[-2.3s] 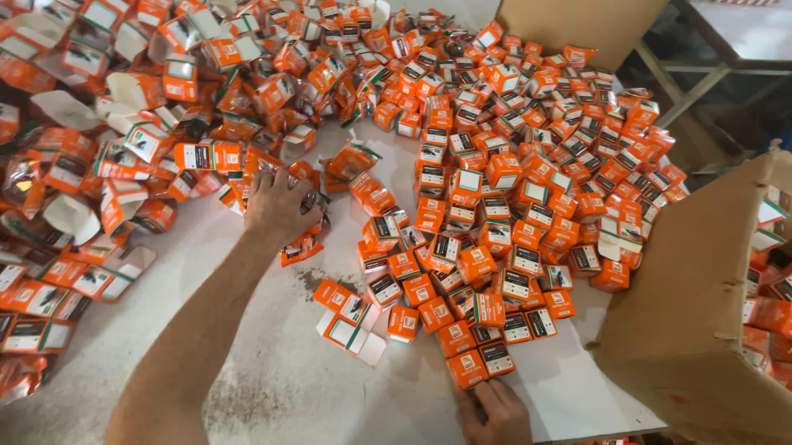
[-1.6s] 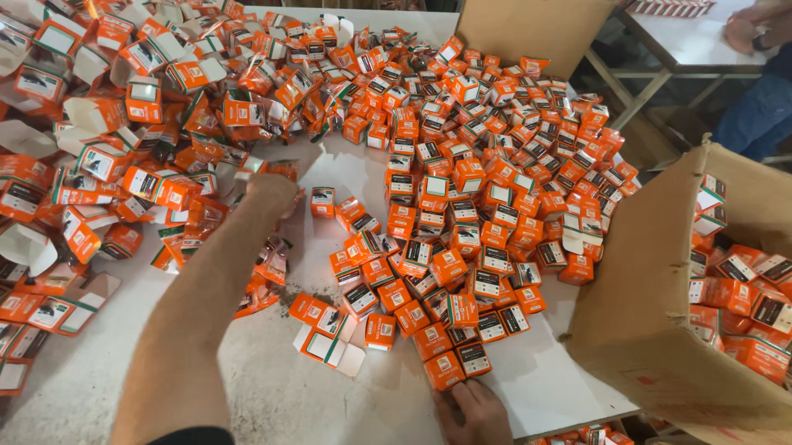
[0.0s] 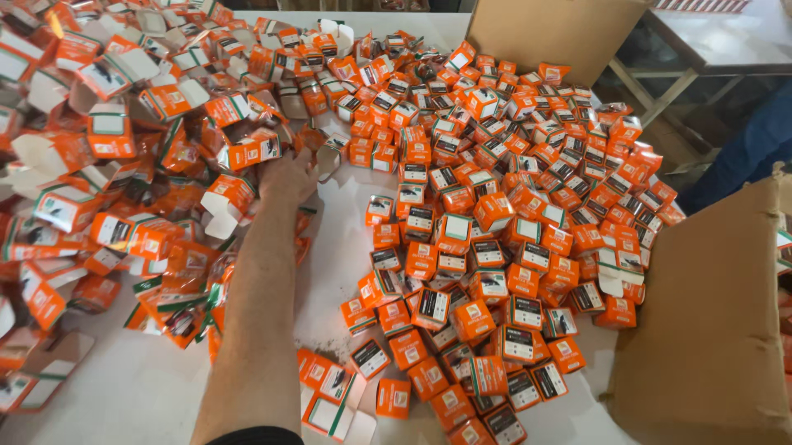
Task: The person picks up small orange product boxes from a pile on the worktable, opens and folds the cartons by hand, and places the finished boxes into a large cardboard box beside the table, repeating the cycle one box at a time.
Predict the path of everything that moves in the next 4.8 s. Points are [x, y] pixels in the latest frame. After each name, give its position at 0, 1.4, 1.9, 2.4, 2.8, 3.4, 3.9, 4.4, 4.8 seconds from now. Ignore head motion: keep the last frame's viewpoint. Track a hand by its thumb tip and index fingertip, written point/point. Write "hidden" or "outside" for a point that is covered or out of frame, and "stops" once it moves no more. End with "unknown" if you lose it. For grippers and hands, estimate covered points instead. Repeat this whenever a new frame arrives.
flat unfolded orange carton: [332, 398] [332, 398] [332, 398] [332, 398] [332, 398] [328, 396] [327, 380] stops
pile of closed orange boxes: [495, 216] [495, 216] [497, 208] [486, 175] [487, 189] stops
small orange carton: [249, 152] [249, 152] [249, 152] [249, 152] [249, 152] [249, 152] [281, 206] [347, 396] [366, 435]
left hand: [316, 168]/[306, 152] [374, 279]/[348, 212] [439, 382]/[423, 300] [434, 289]/[411, 221] [325, 242]/[318, 228] [269, 263]/[271, 254] [302, 246]/[284, 247] [341, 431]/[332, 432] outside
right hand: [455, 440]/[467, 423] outside [472, 403]/[501, 329] [462, 305]/[493, 246] [439, 335]/[450, 299] [359, 404]/[352, 376] [371, 360]/[388, 366] outside outside

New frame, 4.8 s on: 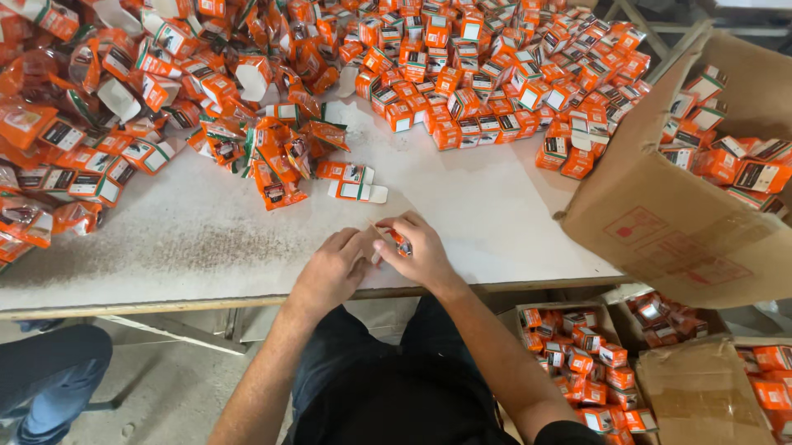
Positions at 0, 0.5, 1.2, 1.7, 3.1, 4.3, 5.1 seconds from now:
small orange carton: [376, 240] [374, 254] [379, 247] [380, 260] [382, 248] [385, 263] [450, 154]
orange plastic pouch: [400, 241] [409, 242] [411, 263] [394, 241] [386, 257] hidden hidden
left hand: [364, 263]/[372, 243] [349, 278]/[359, 256] [386, 272]/[374, 238] [393, 276]/[375, 232] [386, 275]/[382, 256] [389, 283]/[375, 253] [310, 167]/[302, 158]
right hand: [381, 243]/[382, 226] [399, 248]/[381, 228] [414, 281]/[413, 241] [412, 271]/[405, 248] [393, 259]/[395, 238] [388, 271]/[383, 256] [413, 255]/[415, 229]

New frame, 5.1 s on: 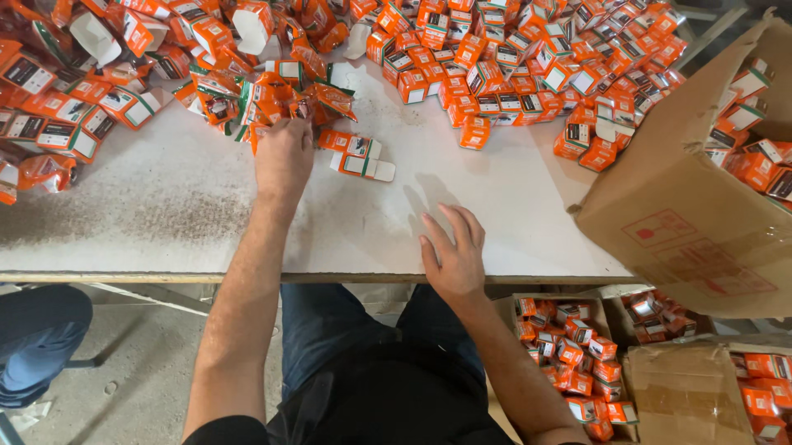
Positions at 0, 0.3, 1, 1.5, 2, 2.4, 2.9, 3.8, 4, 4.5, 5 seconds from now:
small orange carton: [131, 105] [131, 105] [125, 87] [349, 213] [400, 238] [400, 236] [404, 238] [396, 234] [399, 237] [405, 237] [409, 234]
orange plastic pouch: [298, 114] [377, 243] [388, 266] [390, 262] [437, 243] [432, 234] [433, 247] [402, 238] [401, 242] [404, 242] [409, 237]
left hand: [317, 135]/[309, 124] [366, 217]/[361, 204] [169, 113]/[135, 86] [352, 235]/[330, 205] [373, 267]/[391, 241] [379, 264]/[381, 249] [402, 263]/[396, 225] [400, 263]/[397, 226] [401, 269]/[397, 230] [400, 268]/[395, 228] [405, 262]/[405, 239]
right hand: [423, 240]/[428, 212] [375, 270]/[373, 224] [385, 254]/[382, 248] [378, 263]/[372, 236] [423, 238]/[420, 226] [421, 232]/[418, 218] [423, 234]/[425, 220] [407, 250]/[405, 221] [404, 268]/[408, 231] [404, 265]/[405, 240] [424, 249]/[428, 222]

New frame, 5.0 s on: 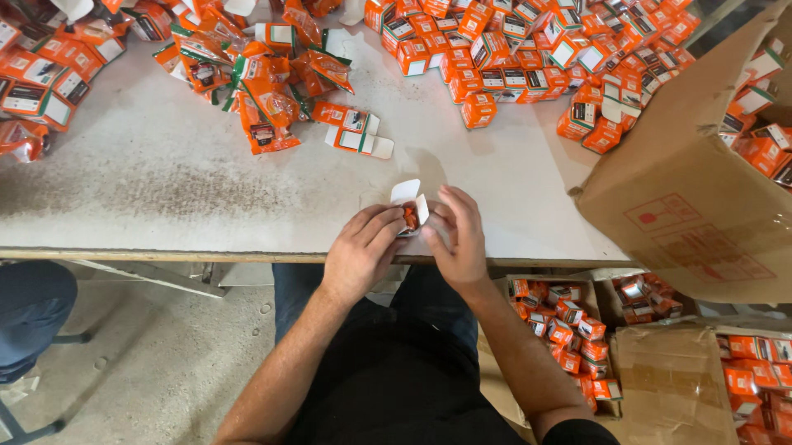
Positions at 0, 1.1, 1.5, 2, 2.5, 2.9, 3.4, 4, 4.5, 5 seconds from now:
small orange carton: [408, 214] [401, 228] [428, 182] [469, 119] stops
small orange carton: outside outside outside outside outside outside [379, 181] [393, 229] [397, 229] [398, 238]
orange plastic pouch: hidden [270, 95] [270, 95] [373, 172] [403, 220] [421, 221] [422, 226] [422, 233] [432, 233] [437, 233]
left hand: [404, 242]/[405, 219] [403, 250]/[396, 228] [365, 232]/[371, 200] [360, 176]/[365, 161] [316, 36]/outside [301, 33]/outside [368, 222]/[375, 159] [387, 259]/[393, 217] [406, 251]/[390, 203] [375, 238]/[372, 227]
right hand: [424, 229]/[428, 201] [408, 245]/[402, 228] [434, 212]/[442, 180] [402, 242]/[412, 197] [400, 237]/[403, 221] [394, 249]/[395, 223] [429, 218]/[424, 187] [404, 233]/[395, 203] [407, 229]/[415, 196] [416, 227]/[412, 196]

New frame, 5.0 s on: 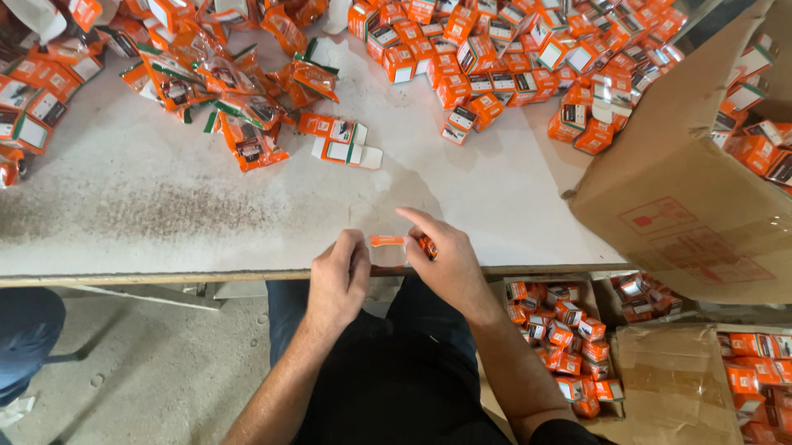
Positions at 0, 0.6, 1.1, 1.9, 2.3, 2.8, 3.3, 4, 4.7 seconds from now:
small orange carton: [387, 251] [390, 244] [384, 240] [388, 241] [390, 238] [389, 239] [394, 241] [387, 245] [461, 141]
orange plastic pouch: [427, 246] [421, 238] [392, 239] [384, 245] [386, 251] hidden hidden hidden hidden
orange plastic pouch: [254, 145] [254, 145] [254, 145] [254, 145] [254, 145] [254, 145] [254, 145] [254, 145] [357, 235]
left hand: [365, 250]/[362, 239] [388, 269]/[380, 226] [385, 269]/[382, 208] [386, 269]/[381, 234] [382, 272]/[384, 243] [388, 265]/[383, 244] [388, 267]/[379, 246] [386, 268]/[385, 257] [343, 213]/[344, 201]
right hand: [406, 237]/[401, 207] [417, 261]/[428, 215] [402, 258]/[390, 233] [400, 259]/[397, 237] [384, 267]/[392, 227] [405, 262]/[418, 227] [403, 247]/[403, 212] [392, 267]/[383, 242] [357, 265]/[357, 213]

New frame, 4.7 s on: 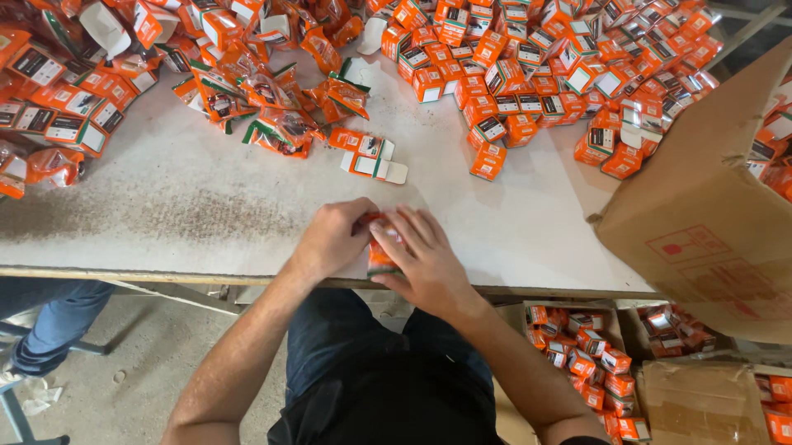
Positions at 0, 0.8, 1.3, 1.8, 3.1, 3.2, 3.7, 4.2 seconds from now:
orange plastic pouch: [382, 247] [420, 246] [446, 245] [438, 252] [402, 240] [396, 251] [407, 245] [404, 247]
small orange carton: [275, 30] [284, 15] [391, 227] [405, 261] [399, 232] [397, 240] [402, 236] [403, 241]
left hand: [368, 225]/[370, 214] [282, 17]/[280, 20] [372, 218]/[399, 207] [378, 268]/[389, 249] [403, 266]/[396, 216] [404, 267]/[402, 224] [404, 266]/[401, 232] [407, 273]/[398, 239]
right hand: [379, 277]/[382, 226] [376, 281]/[385, 272] [419, 242]/[437, 204] [420, 237]/[421, 229] [415, 269]/[394, 239] [413, 263]/[401, 240] [406, 258]/[406, 228] [413, 266]/[412, 243]

